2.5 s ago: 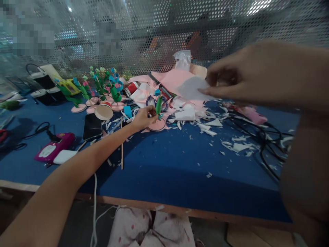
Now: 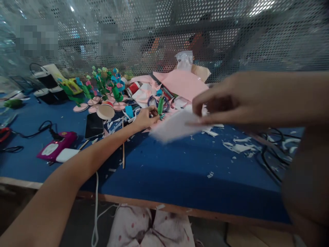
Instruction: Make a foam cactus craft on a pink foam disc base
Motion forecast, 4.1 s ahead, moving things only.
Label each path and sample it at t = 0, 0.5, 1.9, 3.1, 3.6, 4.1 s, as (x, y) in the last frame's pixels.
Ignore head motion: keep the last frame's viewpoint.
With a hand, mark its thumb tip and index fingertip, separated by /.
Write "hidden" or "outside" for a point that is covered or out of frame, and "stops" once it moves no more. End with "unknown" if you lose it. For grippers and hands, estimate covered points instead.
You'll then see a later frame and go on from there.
white foam sheet: (177, 126) (196, 97) (198, 129) hidden hidden (203, 112)
right hand: (193, 114)/(204, 117) (194, 107)/(209, 110) (204, 110)/(218, 114) unknown

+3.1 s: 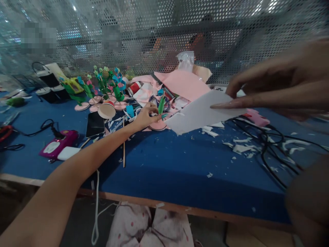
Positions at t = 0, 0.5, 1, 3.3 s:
left hand: (162, 116)/(160, 116) (163, 116)/(161, 113) (163, 117)/(160, 114) (142, 96)/(149, 104)

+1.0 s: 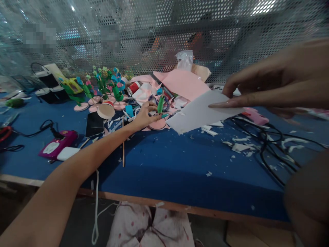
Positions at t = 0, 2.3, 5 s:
left hand: (162, 117)/(159, 114) (141, 96)/(149, 104) (161, 118)/(158, 112)

